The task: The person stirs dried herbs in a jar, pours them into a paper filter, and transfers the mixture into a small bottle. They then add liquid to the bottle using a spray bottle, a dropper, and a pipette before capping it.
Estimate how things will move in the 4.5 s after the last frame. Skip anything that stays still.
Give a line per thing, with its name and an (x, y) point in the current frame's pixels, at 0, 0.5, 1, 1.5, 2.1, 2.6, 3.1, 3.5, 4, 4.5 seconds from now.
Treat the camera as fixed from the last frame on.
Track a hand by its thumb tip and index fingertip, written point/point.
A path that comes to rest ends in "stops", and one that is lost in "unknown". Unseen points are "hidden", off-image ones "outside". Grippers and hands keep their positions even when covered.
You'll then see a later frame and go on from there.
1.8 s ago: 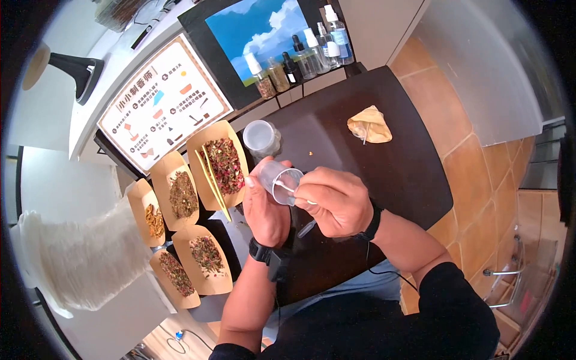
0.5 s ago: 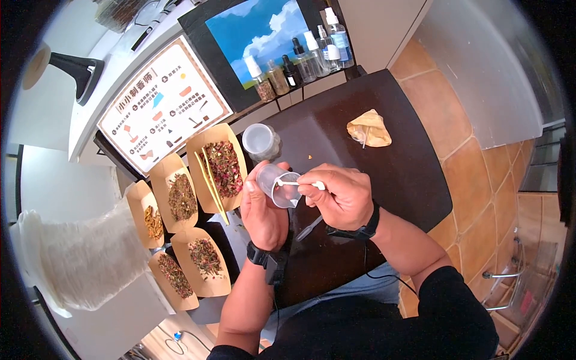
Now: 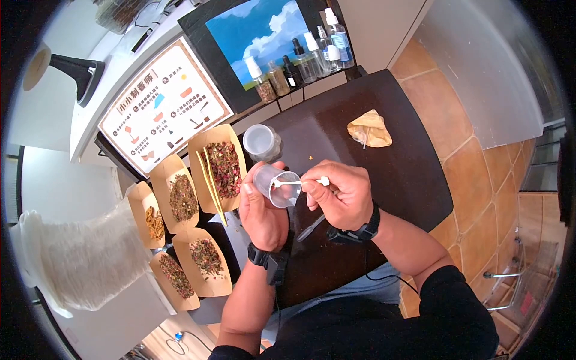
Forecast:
clear plastic measuring cup: (278, 185) (276, 185) (275, 190) (273, 190) (281, 192) (288, 196) (288, 199) (273, 228) (262, 226) (262, 227)
small white stirring spoon: (301, 183) (301, 188) (299, 186) (297, 192) (315, 185) (341, 138) (342, 156) (324, 184) (374, 161) (373, 164)
left hand: (244, 183)/(262, 164) (244, 185)/(257, 162) (244, 187)/(257, 162) (243, 188)/(255, 162) (246, 186)/(262, 166) (275, 209)/(275, 166) (292, 200)/(273, 177) (265, 227)/(263, 209) (251, 229)/(257, 204) (284, 249)/(259, 207)
right hand: (307, 181)/(307, 183) (311, 189)/(308, 190) (308, 188)/(304, 190) (306, 197)/(306, 190) (319, 184)/(321, 181) (365, 118)/(353, 128) (370, 168)/(361, 159) (343, 200)/(341, 192) (375, 186)/(370, 181) (363, 179)/(365, 166)

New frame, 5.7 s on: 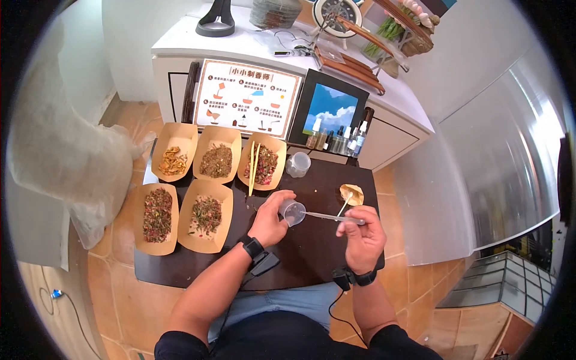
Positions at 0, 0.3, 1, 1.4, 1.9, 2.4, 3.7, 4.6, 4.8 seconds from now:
clear plastic pipette: (334, 218) (310, 211) (312, 207) (307, 205) (312, 198) (305, 194) stops
small clear bottle with a label: (350, 150) (350, 150) (350, 150) (350, 150) (350, 150) (350, 150) (357, 146) (326, 236) (317, 242)
white spray cap with dip tube: (353, 142) (353, 142) (353, 142) (353, 142) (353, 142) (353, 142) (366, 137) (343, 227) (339, 228)
left hand: (285, 219)/(293, 197) (286, 218)/(292, 196) (299, 223)/(299, 202) (298, 222)/(296, 199) (297, 219)/(292, 197) (296, 216)/(290, 190) (290, 212)/(284, 186) (324, 250)/(323, 223) (323, 249)/(320, 228)
right hand: (347, 223)/(351, 214) (315, 214)/(316, 207) (323, 203)/(322, 202) (318, 198)/(318, 197) (326, 191)/(328, 171) (360, 136)/(361, 127) (366, 135)/(370, 139) (346, 220)/(343, 225) (327, 231)/(326, 233)

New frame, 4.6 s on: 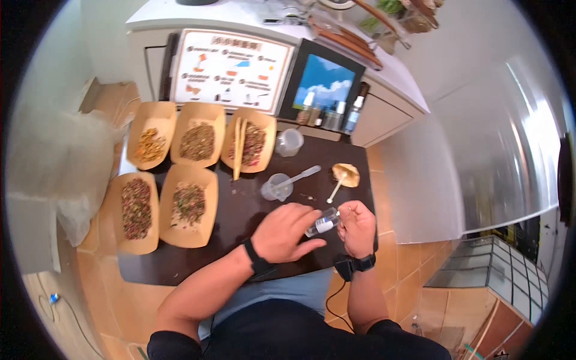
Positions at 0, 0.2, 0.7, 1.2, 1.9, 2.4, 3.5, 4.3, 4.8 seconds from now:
clear plastic pipette: (298, 177) (298, 177) (298, 177) (298, 177) (298, 177) (298, 177) (294, 173) (298, 174) (326, 158)
small clear bottle with a label: (322, 224) (311, 230) (305, 228) (302, 226) (301, 223) (294, 217) (261, 182) (252, 180) (262, 177)
white spray cap with dip tube: (340, 213) (336, 215) (326, 219) (317, 223) (317, 216) (360, 195) hidden (342, 192) hidden
left hand: (322, 241)/(320, 212) (319, 239)/(315, 215) (318, 238)/(309, 224) (311, 239)/(307, 225) (312, 234)/(306, 223) (307, 223)/(301, 208) (271, 183)/(262, 170) (269, 181)/(254, 166) (273, 181)/(264, 163)
right hand: (344, 206)/(340, 211) (324, 218)/(322, 221) (321, 215)/(325, 231) (318, 224)/(317, 212) (316, 221)/(316, 213) (364, 195)/(363, 193) (300, 163)/(301, 165) (303, 166)/(306, 167) (357, 152)/(342, 151)

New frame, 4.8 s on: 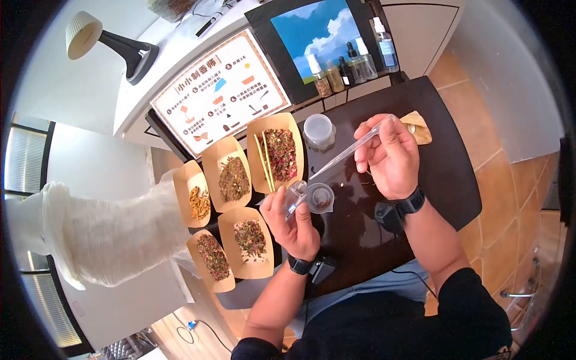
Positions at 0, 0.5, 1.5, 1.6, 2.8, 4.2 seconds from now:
right hand: (394, 119)/(371, 126) (388, 123)/(366, 127) (380, 132)/(364, 136) (381, 133)/(365, 137) (377, 131)/(366, 125) (370, 133)/(366, 126)

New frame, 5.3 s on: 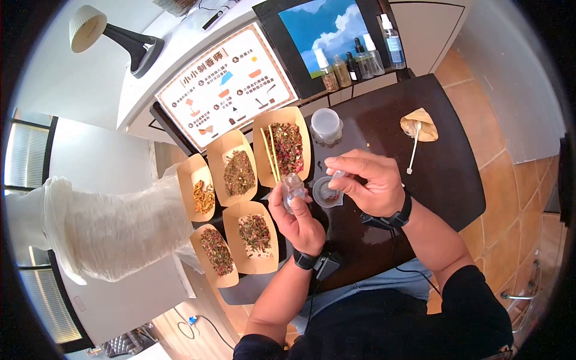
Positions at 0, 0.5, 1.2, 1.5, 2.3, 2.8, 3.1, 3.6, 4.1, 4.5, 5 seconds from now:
clear plastic pipette: (334, 181) (336, 181) (336, 177) (337, 179) (358, 143) stops
small clear bottle with a label: (293, 191) (295, 191) (296, 189) (296, 189) (300, 189) (304, 189) (307, 190) stops
left hand: (294, 199)/(283, 180) (296, 198)/(284, 180) (300, 195)/(282, 180) (304, 195)/(281, 180) (306, 196)/(288, 179) (311, 197)/(293, 180) (317, 195)/(297, 181) stops
right hand: (333, 183)/(330, 162) (332, 182)/(339, 172) (331, 180)/(337, 168) (333, 178)/(339, 170) (397, 124)/(384, 115) (398, 124)/(382, 116) (388, 129)/(378, 123) (388, 128)/(381, 128) (388, 127)/(380, 116) (390, 127)/(381, 125) (390, 125)/(378, 118)

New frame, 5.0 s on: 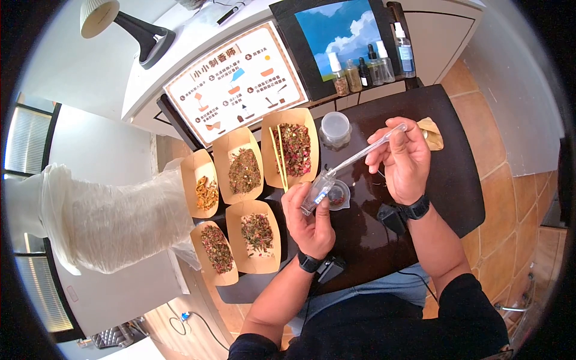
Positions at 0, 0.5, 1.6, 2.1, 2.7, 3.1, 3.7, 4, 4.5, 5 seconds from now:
clear plastic pipette: (367, 149) (366, 152) (366, 153) (366, 153) (351, 177) (345, 184) (346, 182) (347, 181) (365, 162) (372, 148)
small clear bottle with a label: (318, 193) hidden (319, 194) (319, 194) (303, 191) (307, 191) (308, 191) (309, 190) (309, 191) (313, 192)
right hand: (402, 132)/(389, 124) (404, 132)/(392, 134) (399, 134)/(387, 139) (399, 134)/(385, 139) (362, 168)/(359, 160) (343, 183)/(348, 176) (343, 184)/(349, 174) (345, 182)/(350, 175) (394, 145)/(382, 141) (418, 128)/(398, 125)

